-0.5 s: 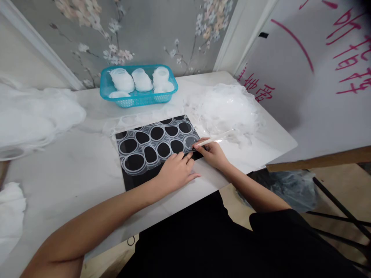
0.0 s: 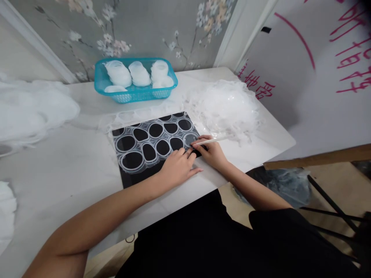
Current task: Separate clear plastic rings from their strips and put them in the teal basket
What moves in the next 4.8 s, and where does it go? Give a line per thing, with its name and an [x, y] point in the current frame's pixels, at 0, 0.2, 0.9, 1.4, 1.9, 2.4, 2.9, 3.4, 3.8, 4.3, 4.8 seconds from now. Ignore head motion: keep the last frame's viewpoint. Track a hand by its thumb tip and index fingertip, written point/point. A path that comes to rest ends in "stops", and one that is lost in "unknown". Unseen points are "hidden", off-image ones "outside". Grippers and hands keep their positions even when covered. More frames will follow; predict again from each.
white stick tool: [209, 141] [211, 153] [246, 111] [218, 149] [129, 136] [125, 136] [131, 136] [129, 137] [144, 80] [162, 123] [153, 134]
clear plastic ring sheet: [152, 138] [151, 138] [150, 138] [150, 141] [147, 141] [143, 143] [144, 143] [144, 144] [143, 143] [146, 144] [147, 143]
left hand: [202, 170]/[193, 156] [203, 169]/[191, 157] [179, 176]/[176, 160] [131, 186]/[122, 184] [137, 187]/[128, 163] [136, 189]/[129, 163] [137, 196]/[130, 163] unknown
right hand: [195, 145]/[191, 146] [195, 149]/[190, 148] [220, 112]/[217, 113] [199, 152]/[194, 154] [117, 151]/[116, 152] [113, 154]/[114, 155] [117, 152]/[114, 154] [116, 155]/[115, 157] [122, 95]/[116, 99] [137, 128]/[136, 128] [133, 147]/[133, 149]

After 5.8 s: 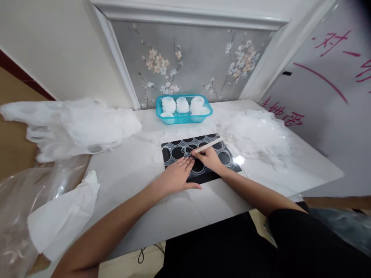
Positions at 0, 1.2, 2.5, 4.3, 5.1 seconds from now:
white stick tool: [208, 145] [217, 140] [229, 143] [267, 153] [240, 158]
left hand: [200, 189]/[193, 161] [203, 180]/[196, 161] [216, 176]/[206, 157] unknown
right hand: [192, 154]/[190, 155] [209, 141]/[207, 142] [219, 144]/[217, 146] [249, 150]/[247, 148] [226, 159]/[223, 159]

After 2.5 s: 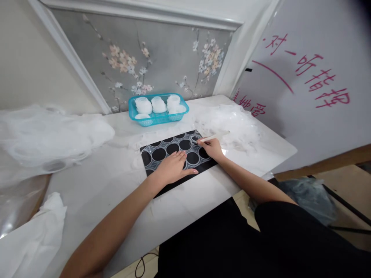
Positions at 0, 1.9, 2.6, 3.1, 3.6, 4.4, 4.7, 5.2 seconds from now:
white stick tool: [208, 138] [239, 144] [219, 151] [217, 159] [226, 148] [205, 163] [216, 136] [199, 159]
right hand: [199, 141]/[197, 143] [224, 143]/[222, 141] [207, 154]/[205, 155] [206, 157]/[202, 157] [205, 148]/[202, 148] [200, 156]/[195, 154] [198, 140]/[195, 141] [183, 169]/[181, 169]

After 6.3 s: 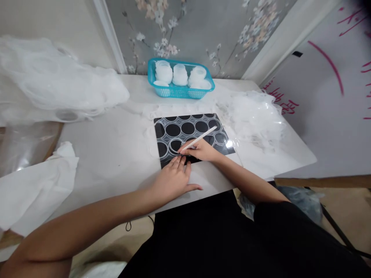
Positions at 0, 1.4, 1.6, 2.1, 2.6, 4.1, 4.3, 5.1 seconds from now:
white stick tool: [199, 137] [181, 134] [181, 134] [182, 145] [215, 80] [224, 110] hidden hidden
clear plastic ring sheet: [187, 133] [185, 131] [185, 130] [184, 131] [186, 131] [253, 116] stops
bunch of clear plastic rings: hidden hidden hidden hidden hidden [203, 112] [201, 111] [246, 85]
left hand: [202, 189]/[188, 161] [199, 187]/[183, 160] [199, 186]/[183, 160] [200, 184]/[182, 160] [191, 173]/[179, 161] [211, 109]/[204, 119] [207, 106]/[202, 115] [254, 77]/[234, 107]
right hand: [182, 153]/[179, 152] [167, 154]/[164, 153] [168, 154]/[165, 154] [168, 156]/[163, 158] [185, 85]/[182, 89] [199, 89]/[197, 91] unknown

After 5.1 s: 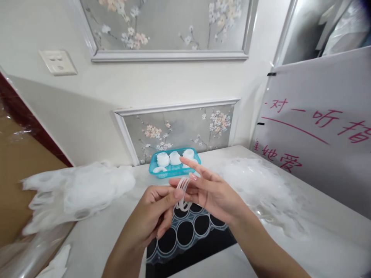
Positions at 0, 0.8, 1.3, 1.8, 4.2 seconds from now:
white stick tool: hidden [198, 204] [197, 203] [193, 202] [185, 194]
bunch of clear plastic rings: [183, 192] [186, 190] [183, 188] [185, 187] [188, 211]
left hand: [182, 189]/[184, 205] [192, 198]/[193, 203] [191, 193]/[190, 201] [185, 187]/[190, 192] [179, 208]/[186, 214]
right hand: [191, 175]/[181, 159] [185, 178]/[180, 161] [183, 180]/[178, 162] [184, 178]/[179, 159] [173, 244]/[205, 159]

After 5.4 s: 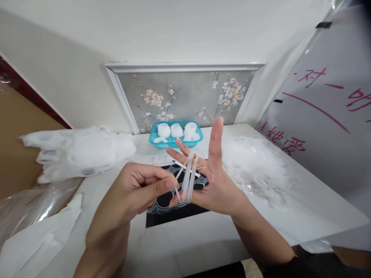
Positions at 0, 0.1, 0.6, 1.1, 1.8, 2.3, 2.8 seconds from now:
bunch of clear plastic rings: [188, 179] [186, 181] [185, 177] [178, 180] [179, 181] [180, 181] [183, 196]
left hand: [180, 181]/[178, 194] [179, 182]/[176, 197] [191, 185]/[184, 197] [181, 195]/[175, 205] [186, 191]/[184, 198] [185, 193]/[184, 195] [187, 219]/[175, 230]
right hand: [174, 203]/[206, 125] [172, 204]/[199, 127] [169, 196]/[208, 123] [176, 187]/[199, 128] [189, 192]/[184, 136] [184, 189]/[186, 137] [185, 212]/[183, 138]

